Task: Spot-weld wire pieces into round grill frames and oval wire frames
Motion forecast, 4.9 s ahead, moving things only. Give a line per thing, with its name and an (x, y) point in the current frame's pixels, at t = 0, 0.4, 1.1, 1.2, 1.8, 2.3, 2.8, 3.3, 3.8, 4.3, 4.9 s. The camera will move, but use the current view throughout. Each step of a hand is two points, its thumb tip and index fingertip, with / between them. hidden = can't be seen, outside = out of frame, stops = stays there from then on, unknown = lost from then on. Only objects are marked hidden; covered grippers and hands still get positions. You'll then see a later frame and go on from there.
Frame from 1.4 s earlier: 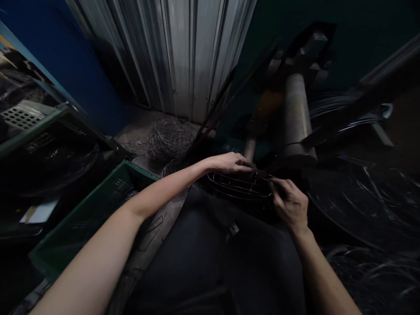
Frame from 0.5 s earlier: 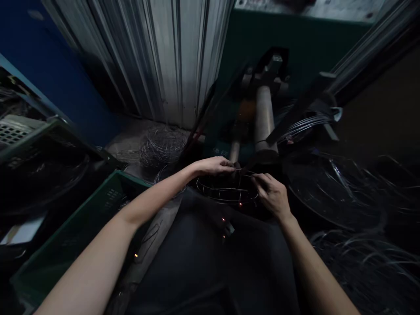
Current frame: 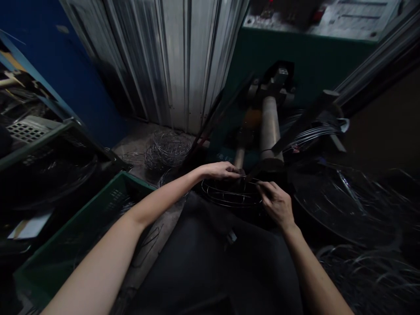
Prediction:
oval-looking wire grill frame: (232, 191) (232, 191) (239, 194) (238, 199) (240, 195) (236, 190) (234, 191) (238, 190) stops
left hand: (243, 177)/(237, 182) (243, 177)/(239, 182) (230, 173)/(226, 176) (230, 179)/(230, 171) (234, 189)/(237, 187) (237, 187)/(238, 180) (238, 183)/(239, 176) (230, 182)/(232, 175) (239, 184)/(238, 179) (238, 182)/(239, 175) (236, 181)/(234, 174)
right hand: (258, 186)/(254, 186) (258, 185)/(254, 185) (267, 200)/(260, 195) (262, 203)/(254, 195) (251, 193)/(254, 188) (252, 186)/(249, 182) (251, 181)/(250, 177) (269, 195)/(264, 195) (251, 187)/(247, 186) (253, 181)/(251, 182) (270, 194)/(267, 196)

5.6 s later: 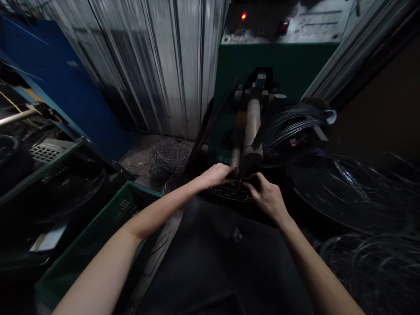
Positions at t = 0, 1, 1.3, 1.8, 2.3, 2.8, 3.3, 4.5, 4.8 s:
left hand: (233, 183)/(233, 177) (232, 181)/(230, 174) (226, 175)/(223, 165) (229, 180)/(231, 173) (229, 178)/(229, 171) (231, 179)/(228, 173) (223, 178)/(221, 164) (233, 179)/(231, 172) (233, 179)/(231, 172)
right hand: (246, 181)/(247, 180) (265, 189)/(265, 190) (252, 184)/(251, 188) (246, 181)/(244, 183) (245, 177)/(244, 178) (265, 185)/(264, 185) (254, 185)/(249, 186) (272, 183)/(269, 180) (277, 185)/(269, 181)

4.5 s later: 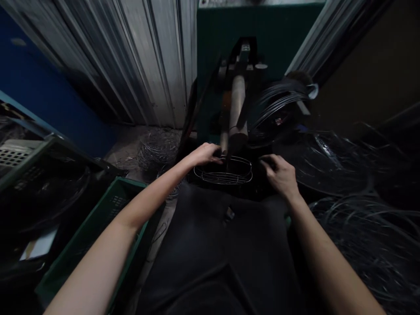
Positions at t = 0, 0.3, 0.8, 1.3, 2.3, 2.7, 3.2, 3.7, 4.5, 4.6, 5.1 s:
oval-looking wire grill frame: (223, 171) (224, 170) (232, 169) (227, 172) (226, 170) (224, 172) (228, 172) (228, 172) (231, 172) (231, 173) (227, 170)
left hand: (221, 163)/(219, 156) (221, 162)/(219, 156) (212, 161)/(212, 151) (221, 164)/(222, 159) (220, 162)/(219, 157) (216, 160)/(216, 149) (220, 164)/(222, 157) (218, 165)/(220, 158) (222, 167)/(222, 160) (222, 168)/(223, 161) (221, 163)/(221, 155)
right hand: (259, 161)/(256, 160) (264, 163)/(256, 161) (256, 162)/(250, 164) (239, 164)/(236, 161) (254, 163)/(247, 163) (241, 160)/(236, 163) (239, 166)/(231, 162) (238, 167)/(232, 165) (241, 169)/(240, 169) (241, 169)/(241, 169) (238, 162)/(235, 159)

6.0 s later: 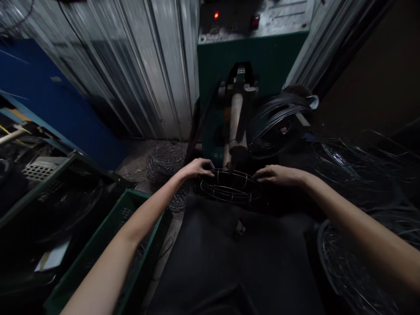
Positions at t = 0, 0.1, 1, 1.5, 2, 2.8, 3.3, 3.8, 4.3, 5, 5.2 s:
oval-looking wire grill frame: (230, 186) (229, 186) (227, 183) (230, 187) (227, 188) (144, 221) (114, 231) (108, 278) hidden hidden hidden
left hand: (215, 176)/(214, 171) (212, 177)/(211, 171) (223, 174)/(224, 168) (223, 168)/(222, 168) (222, 170)/(223, 167) (132, 210)/(137, 208) (104, 235)/(107, 232) (97, 283)/(98, 281) (181, 210)/(181, 204) (215, 218)/(217, 213) (213, 219)/(215, 216)
right hand: (256, 181)/(251, 182) (253, 180)/(249, 181) (245, 170)/(242, 174) (245, 170)/(241, 173) (245, 172)/(244, 176) unknown

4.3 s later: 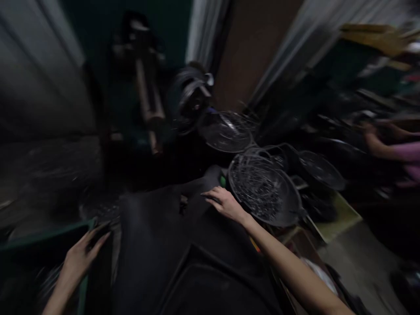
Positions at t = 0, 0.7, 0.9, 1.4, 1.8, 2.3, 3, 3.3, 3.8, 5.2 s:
round wire grill frame: hidden (280, 161) (297, 155) (195, 195) (147, 161) (166, 188) (166, 190) (164, 190) (167, 191) (159, 187)
left hand: (116, 224)/(115, 216) (163, 208)/(163, 202) (161, 209)/(162, 205) (186, 220)/(189, 214) (186, 195)/(179, 173) (157, 183)/(159, 170) (152, 169)/(157, 165) (151, 171)/(158, 168) (165, 183)/(160, 170) (156, 174)/(150, 162)
right hand: (210, 201)/(206, 197) (274, 160)/(268, 163) (311, 159)/(301, 157) (222, 180)/(211, 173) (156, 145)/(150, 138) (210, 177)/(203, 168) (177, 150)/(181, 151) (178, 149)/(184, 151) (175, 150)/(180, 152) (162, 146)/(166, 147)

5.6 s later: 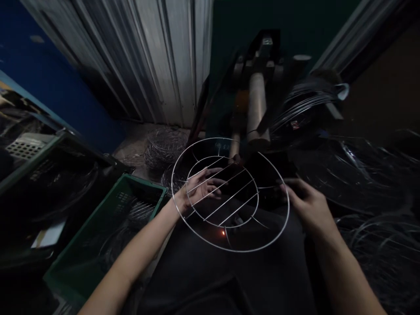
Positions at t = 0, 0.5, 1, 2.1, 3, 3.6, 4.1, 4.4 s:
round wire grill frame: (227, 193) (229, 201) (216, 192) (215, 180) (215, 183) (214, 183) (214, 180) (214, 177)
left hand: (212, 172)/(224, 171) (221, 188)/(223, 175) (213, 178)/(218, 168) (212, 164)/(217, 173) (212, 167)/(212, 175) (209, 173)/(211, 178) (209, 170)/(212, 173) (210, 167)/(213, 170)
right hand: (276, 186)/(273, 182) (267, 195)/(270, 189) (249, 168)/(253, 167) (259, 177)/(259, 168) (249, 157)/(249, 157) (256, 176)/(257, 172) (251, 162)/(252, 162) (248, 158)/(249, 158)

